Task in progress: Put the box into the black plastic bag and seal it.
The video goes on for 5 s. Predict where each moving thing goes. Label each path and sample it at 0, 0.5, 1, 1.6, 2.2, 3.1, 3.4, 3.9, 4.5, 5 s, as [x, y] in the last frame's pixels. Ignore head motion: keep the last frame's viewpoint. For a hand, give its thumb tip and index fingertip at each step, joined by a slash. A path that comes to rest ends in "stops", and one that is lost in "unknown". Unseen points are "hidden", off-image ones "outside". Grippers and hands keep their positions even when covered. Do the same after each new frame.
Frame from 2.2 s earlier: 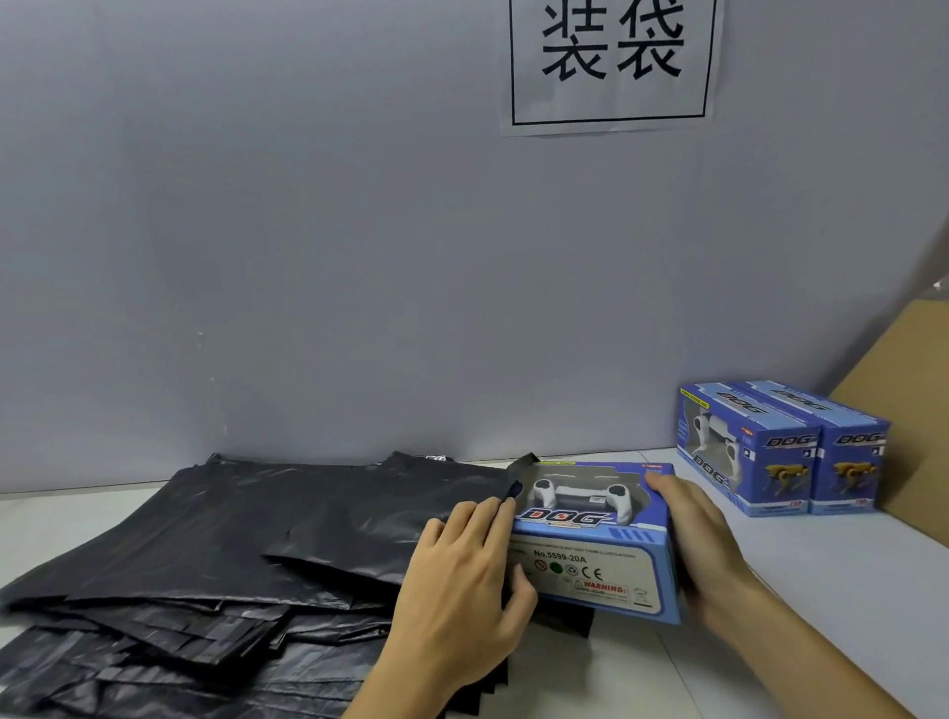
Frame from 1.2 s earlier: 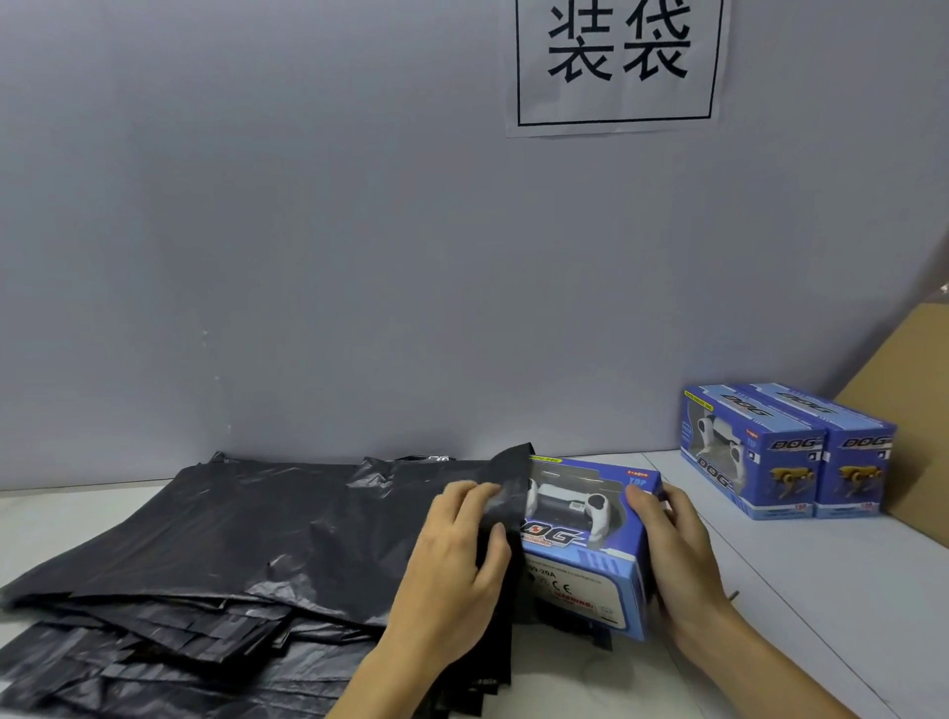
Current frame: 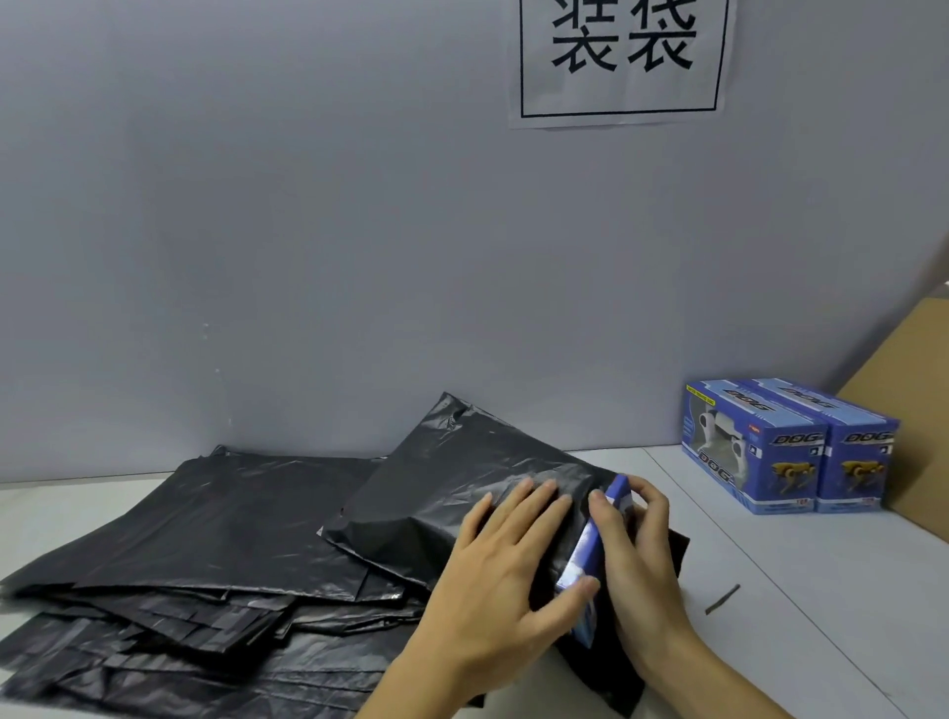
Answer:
blue toy dog box: [590, 551] [580, 548] [602, 576] [549, 549] [544, 564] [510, 569] [523, 570] hidden hidden [523, 571]
black plastic bag: [463, 497] [481, 496] [489, 503] [521, 512] [520, 513] [512, 529] [519, 537] [517, 547] [525, 555] [522, 532]
left hand: [590, 573]/[570, 478] [538, 538]/[535, 470] [581, 597]/[556, 534] [488, 551]/[505, 501] [518, 569]/[501, 489] [439, 549]/[462, 478] [464, 557]/[476, 514] [442, 586]/[473, 594] [405, 585]/[454, 606] [441, 590]/[465, 595]
right hand: [592, 494]/[609, 476] [578, 511]/[594, 483] [623, 555]/[610, 499] [622, 517]/[609, 514] [602, 527]/[593, 531] [558, 565]/[545, 516] [576, 560]/[571, 514] [599, 583]/[587, 583] [669, 573]/[631, 585] [642, 582]/[640, 577]

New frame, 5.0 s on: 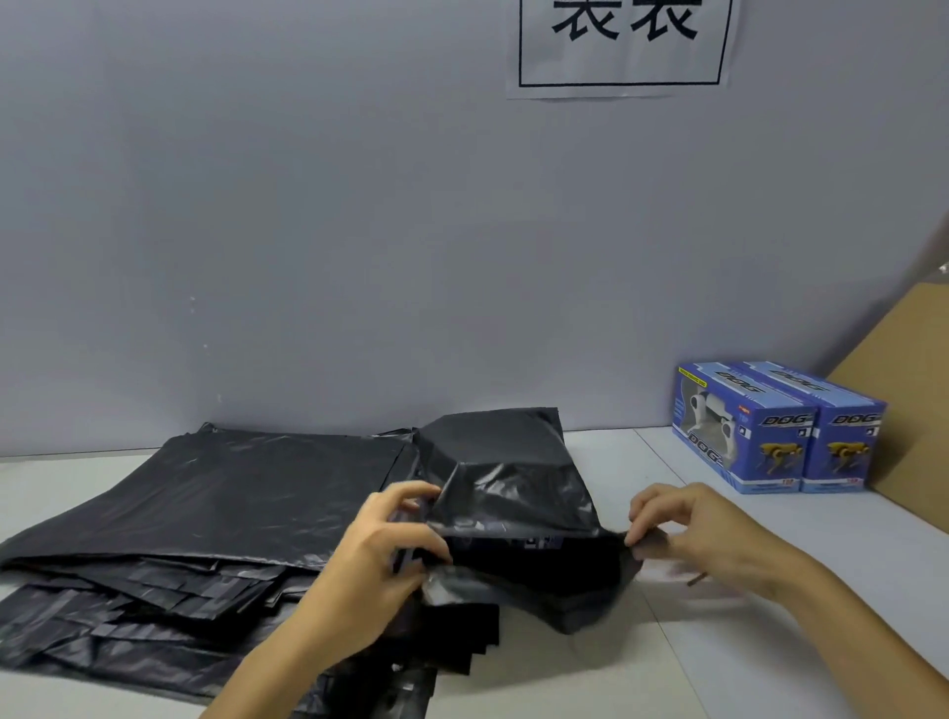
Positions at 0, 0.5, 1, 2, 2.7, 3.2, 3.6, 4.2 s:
blue toy dog box: [512, 546] [511, 525] hidden hidden hidden hidden hidden hidden
black plastic bag: [512, 507] [511, 479] [522, 496] [529, 494] [511, 506] [510, 509] [501, 503] [504, 502]
left hand: [430, 563]/[453, 568] [431, 532]/[438, 531] [475, 599]/[481, 591] [468, 535]/[464, 570] [421, 512]/[423, 548] [411, 498]/[407, 545] [410, 505]/[411, 533] [440, 476]/[453, 480]
right hand: [629, 557]/[627, 552] [626, 505]/[621, 500] [643, 496]/[640, 495] [662, 489]/[658, 486] [599, 503]/[605, 517] [605, 497]/[604, 507] [565, 522]/[574, 516] [582, 523]/[560, 532]

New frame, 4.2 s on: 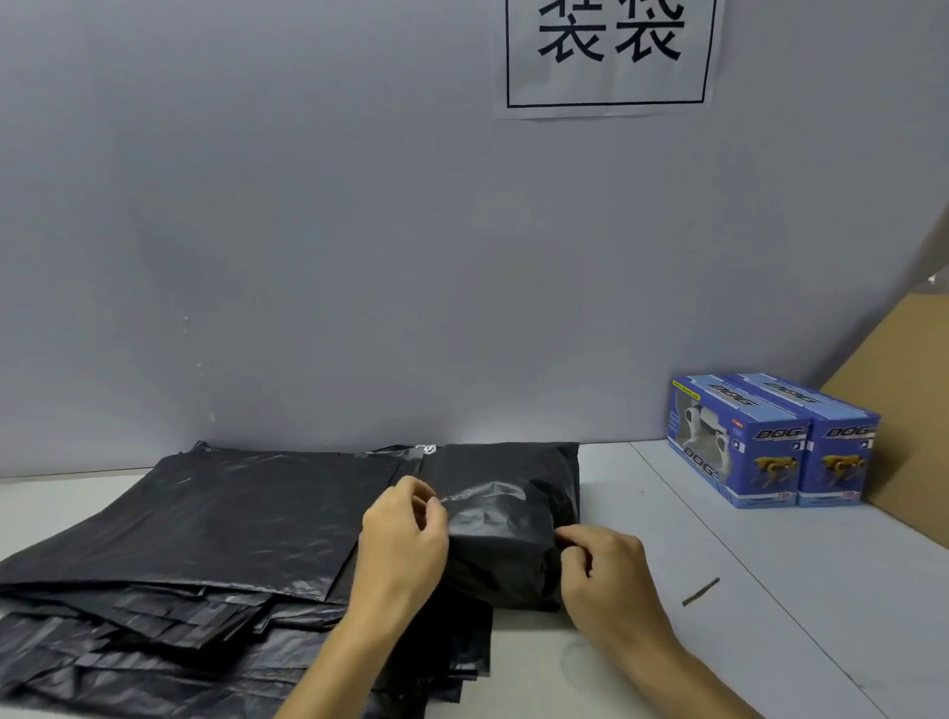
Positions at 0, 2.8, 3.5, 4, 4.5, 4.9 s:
blue toy dog box: [737, 439] [737, 439] [737, 441] [684, 444] [561, 511] [535, 557]

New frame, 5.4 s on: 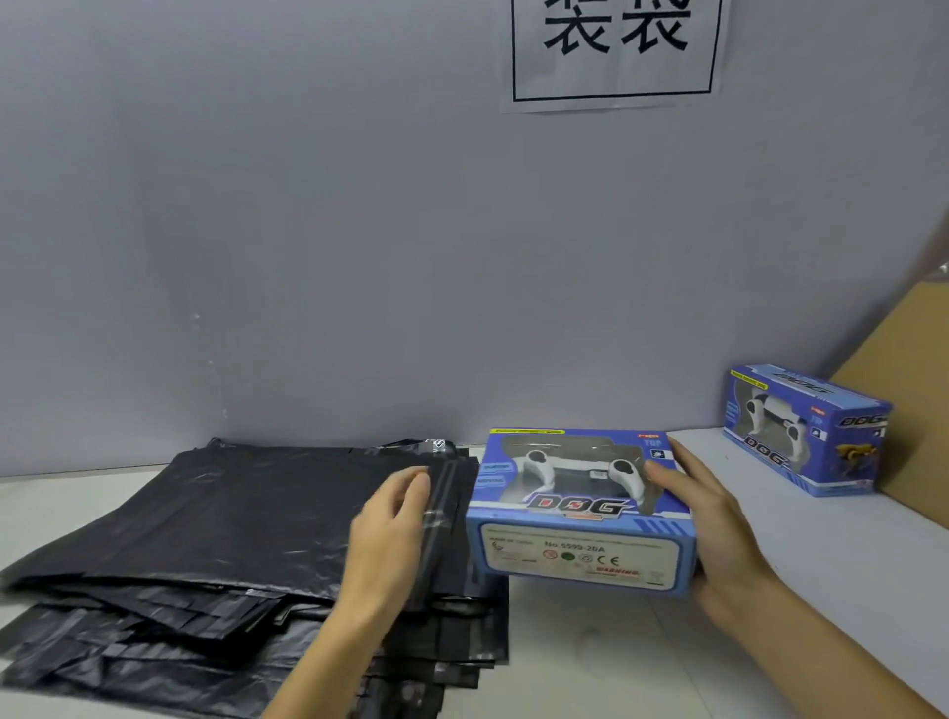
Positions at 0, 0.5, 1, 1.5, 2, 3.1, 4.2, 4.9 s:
blue toy dog box: [581, 507] [644, 480] [653, 477] [608, 575] [591, 522] [596, 541] [578, 545] [562, 553]
black plastic bag: [245, 522] [406, 527] [437, 540] [386, 518] [390, 520] [465, 498] [492, 522] [535, 516]
left hand: [420, 475]/[436, 470] [483, 572]/[463, 530] [468, 556]/[491, 557] [452, 513]/[462, 492] [469, 538]/[498, 481] [566, 554]/[563, 480] [521, 531]/[521, 479] [564, 582]/[548, 490]
right hand: [641, 463]/[645, 434] [711, 441]/[725, 430] [722, 435]/[721, 433] [646, 482]/[619, 515] [641, 466]/[649, 454] [601, 496]/[625, 468] [537, 584]/[562, 497] [568, 551]/[581, 513]

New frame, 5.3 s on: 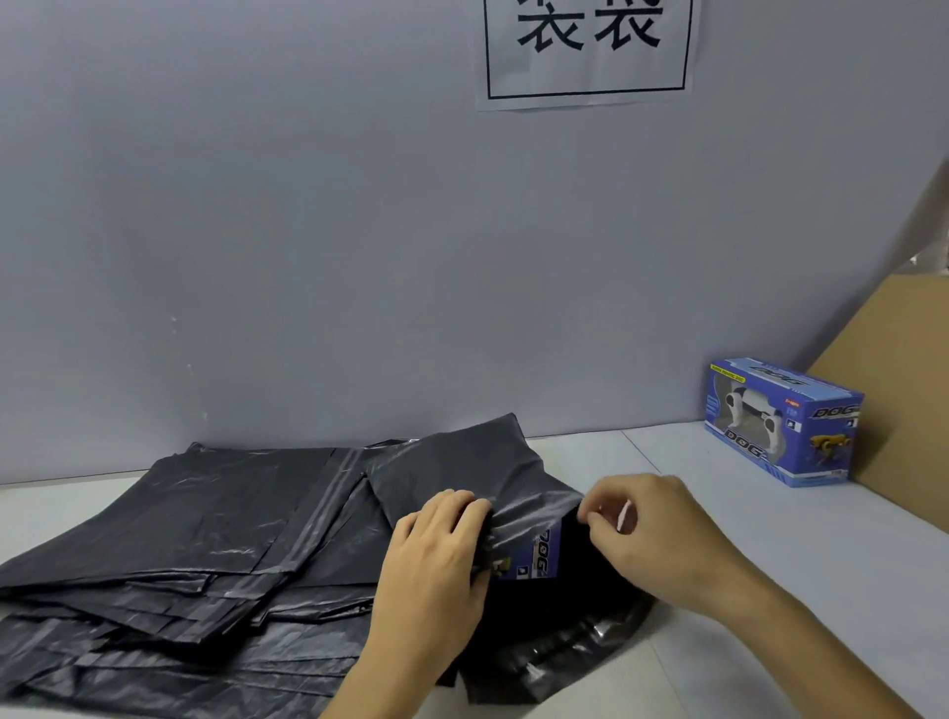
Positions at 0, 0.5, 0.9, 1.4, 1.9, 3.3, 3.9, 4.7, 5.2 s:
blue toy dog box: [531, 554] [539, 543] [531, 529] hidden hidden hidden hidden hidden hidden
black plastic bag: [504, 519] [509, 526] [517, 533] [498, 540] [502, 549] [486, 524] [493, 528] [491, 529] [498, 524]
left hand: [488, 587]/[492, 523] [534, 520]/[514, 471] [521, 511]/[505, 471] [408, 576]/[437, 569] [343, 587]/[423, 560] [375, 512]/[401, 522] [406, 551]/[397, 541] [454, 532]/[456, 516] [450, 520]/[433, 488]
right hand: [590, 515]/[582, 516] [604, 514]/[596, 529] [595, 525]/[601, 538] [591, 551]/[578, 558] [658, 543]/[608, 542] [590, 482]/[590, 494] [574, 538]/[578, 535] [535, 519]/[535, 522] [547, 509]/[531, 519]

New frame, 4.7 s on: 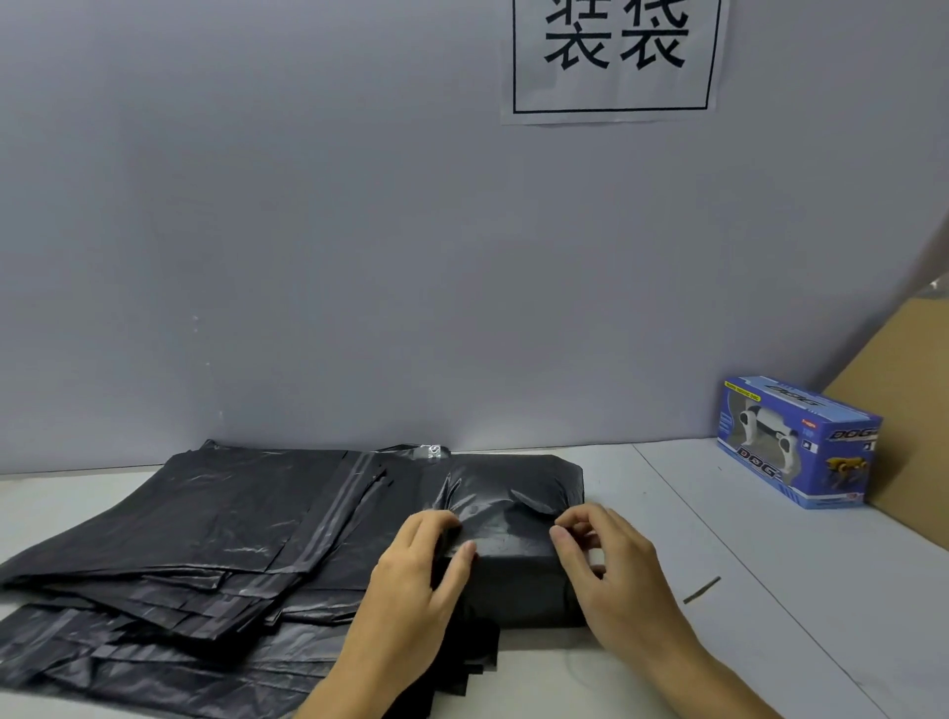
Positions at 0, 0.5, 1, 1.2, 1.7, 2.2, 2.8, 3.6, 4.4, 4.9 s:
black plastic bag: [507, 538] [513, 533] [566, 481] [574, 493] [674, 548] outside hidden hidden hidden hidden
blue toy dog box: [798, 440] [798, 440] [798, 440] [798, 440] [798, 440] [798, 440] [798, 440] [778, 440] [563, 507] [557, 541]
left hand: [471, 539]/[472, 523] [465, 527]/[448, 494] [538, 490]/[530, 468] [530, 497]/[544, 505] [472, 544]/[469, 517] [494, 540]/[495, 519] [488, 541]/[488, 515] [472, 557]/[468, 548] [441, 480]/[449, 471] [429, 471]/[458, 497]
right hand: [551, 530]/[551, 533] [563, 520]/[546, 529] [624, 477]/[613, 463] [635, 488]/[624, 477] [727, 448]/[704, 464] outside [876, 432]/[862, 438] [795, 424]/[800, 400] [643, 453]/[635, 465] [614, 490]/[612, 494]

